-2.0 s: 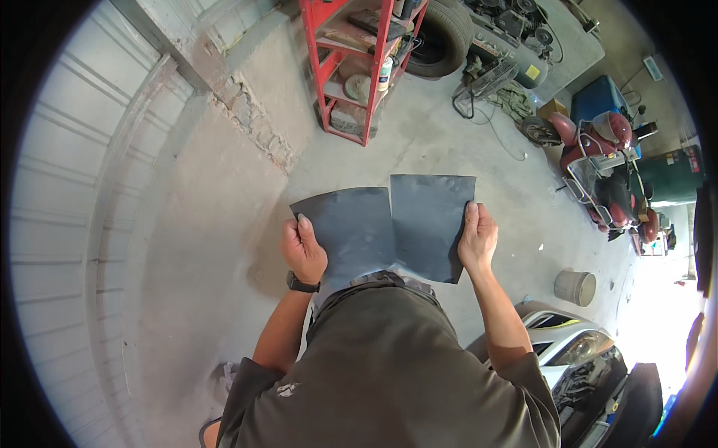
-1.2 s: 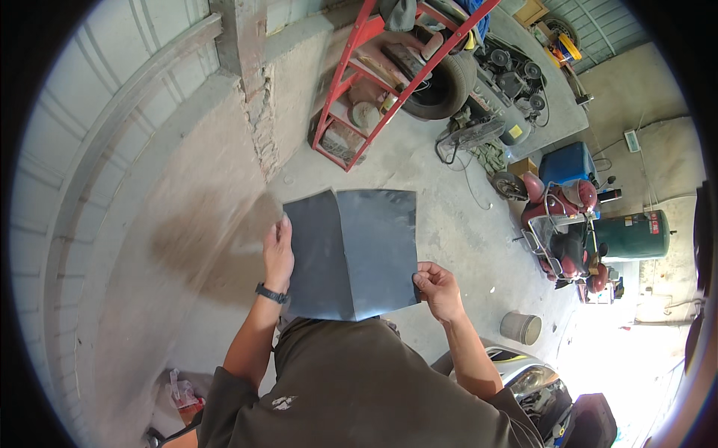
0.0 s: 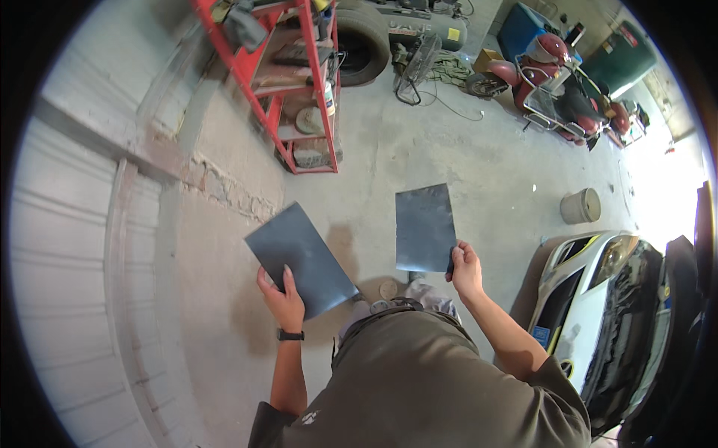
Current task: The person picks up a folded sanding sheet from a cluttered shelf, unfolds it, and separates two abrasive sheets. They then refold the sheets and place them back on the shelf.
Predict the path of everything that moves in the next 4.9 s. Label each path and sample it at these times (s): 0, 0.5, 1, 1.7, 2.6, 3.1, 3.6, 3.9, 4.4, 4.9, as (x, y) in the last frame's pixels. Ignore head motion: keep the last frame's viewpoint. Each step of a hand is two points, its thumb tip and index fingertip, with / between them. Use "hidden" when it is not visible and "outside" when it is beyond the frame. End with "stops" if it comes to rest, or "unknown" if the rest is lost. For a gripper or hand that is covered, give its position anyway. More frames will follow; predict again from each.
dark gray sandpaper sheet with tan backing: (301, 260) (391, 202) (456, 188) (440, 196) (350, 209) (344, 220) (324, 208) (339, 206) (349, 204) (374, 199)
dark gray sandpaper sheet with tan backing: (425, 228) (425, 242) (454, 227) (457, 226) (357, 262) (359, 272) (360, 272) (364, 269) (369, 262) (386, 259)
left hand: (287, 271)/(267, 265) (421, 267)/(388, 223) (467, 241)/(447, 217) (424, 237)/(417, 244) (327, 263)/(330, 255) (320, 265)/(328, 261) (326, 260)/(314, 240) (328, 251)/(324, 239) (338, 245)/(333, 238) (356, 237)/(351, 231)
right hand: (455, 248)/(449, 245) (452, 251)/(443, 245) (472, 235)/(460, 217) (483, 215)/(478, 205) (368, 253)/(372, 222) (365, 255)/(365, 240) (367, 257)/(371, 239) (371, 253)/(375, 238) (379, 246)/(381, 237) (398, 241)/(397, 236)

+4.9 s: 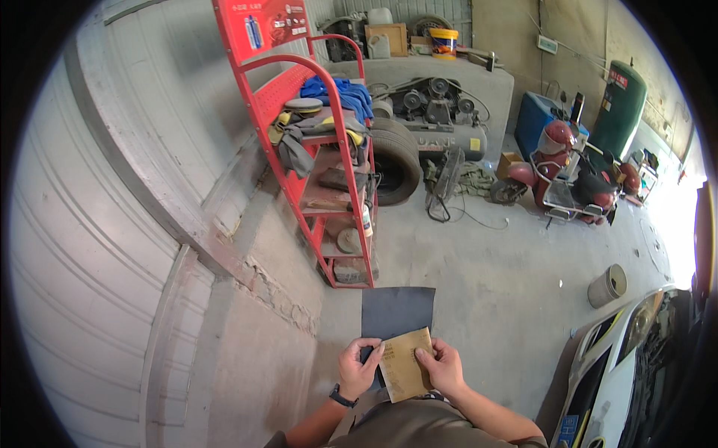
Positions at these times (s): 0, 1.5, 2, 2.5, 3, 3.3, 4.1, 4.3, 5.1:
dark gray sandpaper sheet with tan backing: (397, 317) (455, 320) (429, 320) (406, 332) (399, 335) (407, 334) (426, 331) (425, 328) (389, 318)
dark gray sandpaper sheet with tan backing: (405, 365) (448, 361) (432, 363) (412, 373) (404, 377) (407, 374) (414, 372) (414, 368) (396, 358)
left hand: (381, 346)/(377, 341) (431, 347)/(426, 356) (411, 351)/(408, 358) (394, 368)/(379, 384) (387, 373)/(371, 388) (390, 369)/(373, 384) (406, 367)/(386, 379) (400, 360)/(387, 374) (374, 353)/(378, 360)
right hand: (417, 350)/(417, 346) (464, 352)/(466, 362) (451, 358)/(456, 375) (429, 361)/(439, 375) (422, 359)/(431, 373) (428, 355)/(433, 367) (440, 345)/(453, 365) (434, 347)/(441, 362) (416, 366)/(427, 376)

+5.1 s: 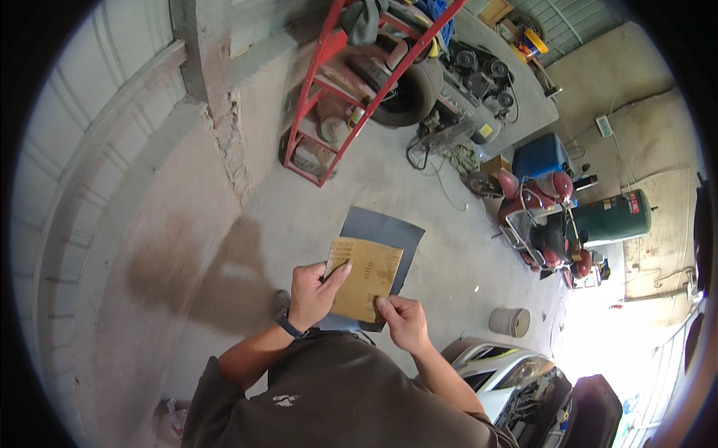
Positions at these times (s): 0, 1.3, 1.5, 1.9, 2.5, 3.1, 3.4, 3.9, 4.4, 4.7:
dark gray sandpaper sheet with tan backing: (381, 235) (327, 243) (329, 297) (321, 300) (327, 315) (329, 324) (313, 283) (325, 298) (335, 322) (338, 326)
dark gray sandpaper sheet with tan backing: (362, 280) (333, 304) (334, 309) (325, 310) (330, 328) (336, 335) (354, 307) (336, 321) (340, 331) (343, 333)
left hand: (348, 266)/(342, 274) (315, 290)/(310, 258) (314, 310)/(305, 296) (307, 316)/(295, 310) (309, 337)/(295, 326) (301, 344)/(298, 330) (293, 320)/(286, 289) (312, 330)/(305, 305) (316, 343)/(309, 323) (316, 344)/(308, 327)
right hand: (378, 298)/(379, 313) (357, 307)/(364, 310) (352, 316)/(353, 314) (339, 316)/(347, 311) (345, 338)/(366, 331) (362, 349)/(383, 340) (378, 326)/(392, 316) (356, 337)/(375, 329) (367, 342)/(389, 334) (369, 344)/(390, 338)

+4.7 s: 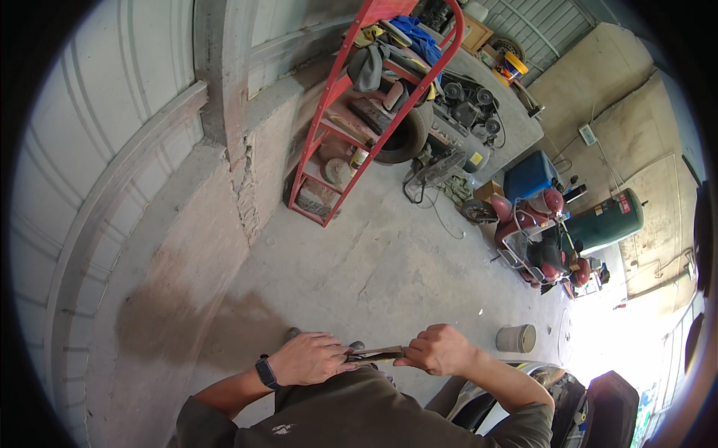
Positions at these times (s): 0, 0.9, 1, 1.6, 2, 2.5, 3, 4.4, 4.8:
dark gray sandpaper sheet with tan backing: (370, 352) (358, 341) stops
dark gray sandpaper sheet with tan backing: (376, 357) (366, 349) (364, 350) (364, 350) (363, 349) (363, 350) (363, 350) (363, 352) (362, 345)
left hand: (353, 370)/(342, 356) (341, 362)/(333, 347) (340, 362)/(333, 346) (340, 360)/(334, 343) (338, 359)/(332, 344) stops
right hand: (400, 364)/(418, 357) (395, 355)/(402, 344) (395, 355)/(403, 348) (393, 357)/(401, 352) (391, 357)/(400, 352) (390, 358)/(403, 354) (390, 357)/(399, 352) (391, 357)/(400, 353) (389, 355)/(392, 349)

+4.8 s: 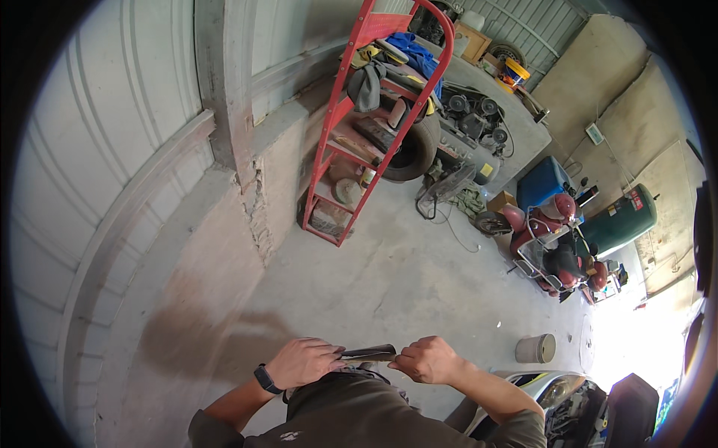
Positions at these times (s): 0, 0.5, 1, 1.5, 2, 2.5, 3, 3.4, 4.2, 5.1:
dark gray sandpaper sheet with tan backing: (363, 351) (385, 326) (418, 347) (430, 342) (431, 346) (432, 347) (431, 354) (430, 350) (421, 351) (410, 335)
dark gray sandpaper sheet with tan backing: (368, 358) (383, 358) (417, 355) (428, 353) (431, 355) (429, 356) (423, 365) (432, 361) (422, 362) (413, 357)
left hand: (342, 368)/(339, 356) (371, 366)/(359, 339) (404, 363)/(400, 351) (414, 361)/(409, 348) (413, 362)/(411, 350) (414, 363)/(410, 352) (415, 371)/(410, 359) (415, 371)/(408, 358) (403, 371)/(397, 359) (389, 350)/(385, 348)
right hand: (395, 368)/(398, 362) (413, 365)/(421, 361) (433, 362)/(435, 359) (442, 361)/(449, 361) (443, 362)/(450, 363) (441, 364)/(448, 363) (431, 371)/(439, 369) (445, 369)/(455, 367) (441, 369)/(451, 368) (442, 360)/(441, 357)

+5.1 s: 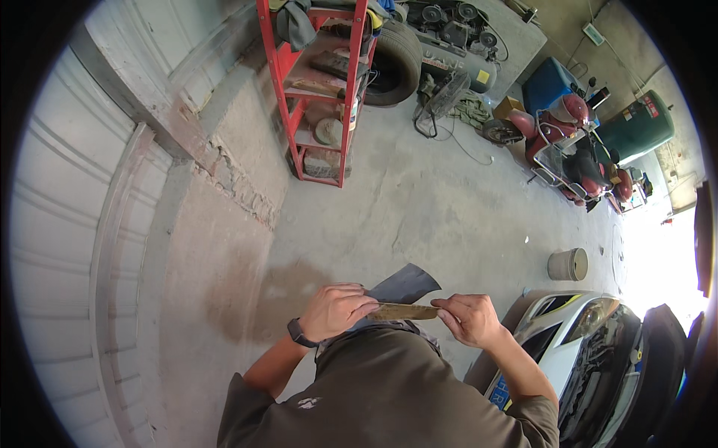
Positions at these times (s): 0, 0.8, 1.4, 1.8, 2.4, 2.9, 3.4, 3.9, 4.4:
dark gray sandpaper sheet with tan backing: (398, 287) (422, 271) (509, 245) (525, 252) (542, 257) (518, 258) (487, 287) (455, 311) (446, 313)
dark gray sandpaper sheet with tan backing: (404, 312) (407, 308) (510, 284) (523, 290) (533, 280) (511, 288) (471, 321) (434, 349) (431, 351)
left hand: (375, 308)/(372, 305) (387, 278)/(377, 285) (492, 249)/(471, 266) (511, 251)/(492, 266) (531, 288)/(534, 261) (496, 287)/(503, 268) (463, 303)/(461, 297) (423, 331)/(412, 323) (413, 340)/(405, 329)
right hand: (439, 312)/(438, 308) (451, 310)/(445, 307) (540, 274)/(522, 271) (550, 285)/(536, 276) (536, 278)/(537, 265) (514, 278)/(513, 273) (471, 300)/(479, 303) (431, 327)/(440, 323) (423, 334)/(425, 331)

